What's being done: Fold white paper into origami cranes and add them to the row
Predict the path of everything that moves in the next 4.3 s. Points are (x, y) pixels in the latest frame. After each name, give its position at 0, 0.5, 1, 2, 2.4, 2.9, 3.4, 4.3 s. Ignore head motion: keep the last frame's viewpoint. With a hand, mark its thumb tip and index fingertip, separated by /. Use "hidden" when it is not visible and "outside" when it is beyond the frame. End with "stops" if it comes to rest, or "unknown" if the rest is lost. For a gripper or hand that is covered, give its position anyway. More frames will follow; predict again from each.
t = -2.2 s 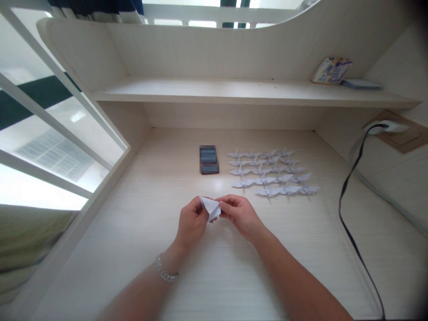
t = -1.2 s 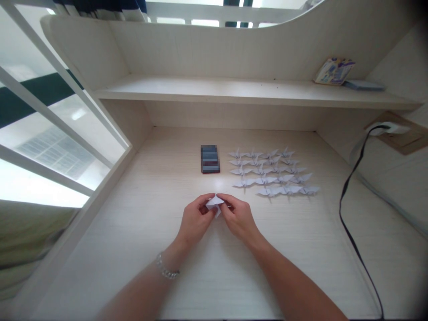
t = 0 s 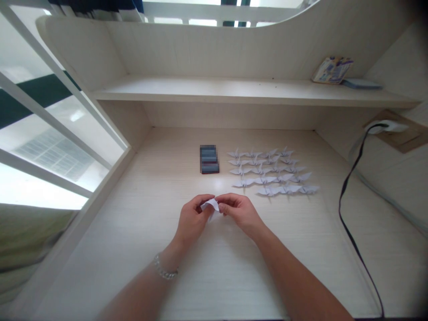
left hand: (212, 206)/(214, 198) (218, 207)/(219, 200) (219, 207)/(217, 197) (215, 208)/(217, 200) (219, 207)/(221, 206) (219, 206)/(220, 204) (210, 206)/(212, 196) (210, 207)/(211, 194)

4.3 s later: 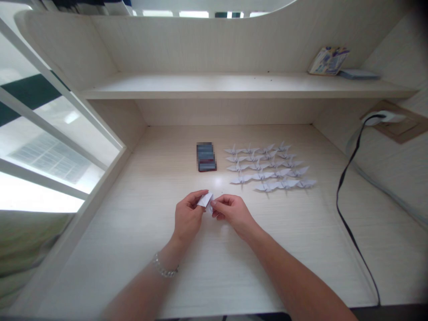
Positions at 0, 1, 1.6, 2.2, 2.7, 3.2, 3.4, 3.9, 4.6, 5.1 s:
left hand: (207, 205)/(207, 192) (207, 202)/(205, 192) (207, 200)/(206, 192) (205, 199)/(204, 191) (207, 199)/(205, 191) (208, 201)/(207, 192) (213, 205)/(213, 197) (213, 205)/(211, 199) (212, 208)/(214, 201) (213, 201)/(215, 201)
right hand: (211, 202)/(212, 207) (211, 202)/(210, 211) (208, 206)/(210, 213) (209, 207)/(209, 214) (208, 220)/(211, 218) (212, 211)/(213, 208) (216, 202)/(215, 197) (216, 204)/(213, 199) (218, 204)/(216, 200) (216, 203)/(216, 201)

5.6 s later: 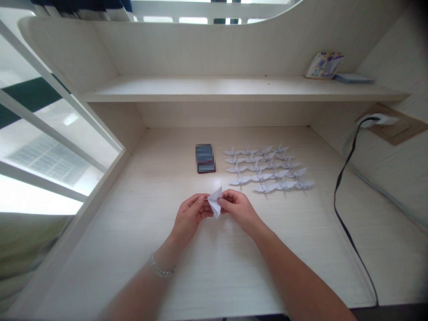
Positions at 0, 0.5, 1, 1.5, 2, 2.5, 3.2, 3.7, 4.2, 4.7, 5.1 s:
partly folded white origami paper: (215, 202) (215, 202) (217, 204) (218, 206) (218, 206) (218, 205) (215, 207) (214, 207) (217, 213) (219, 217) (219, 219)
left hand: (206, 197)/(212, 198) (208, 201)/(213, 199) (210, 203)/(215, 199) (214, 206)/(217, 200) (213, 204)/(214, 199) (213, 204)/(212, 198) (214, 205)/(213, 205) (213, 205)/(211, 206) (219, 209)/(217, 213) (220, 213)/(217, 218) (220, 213)/(218, 218)

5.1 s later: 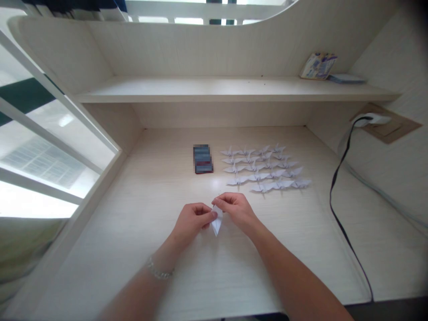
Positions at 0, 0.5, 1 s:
partly folded white origami paper: (216, 219) (213, 207) (214, 206)
left hand: (218, 214)/(215, 219) (210, 205)/(212, 205) (211, 205)/(210, 201)

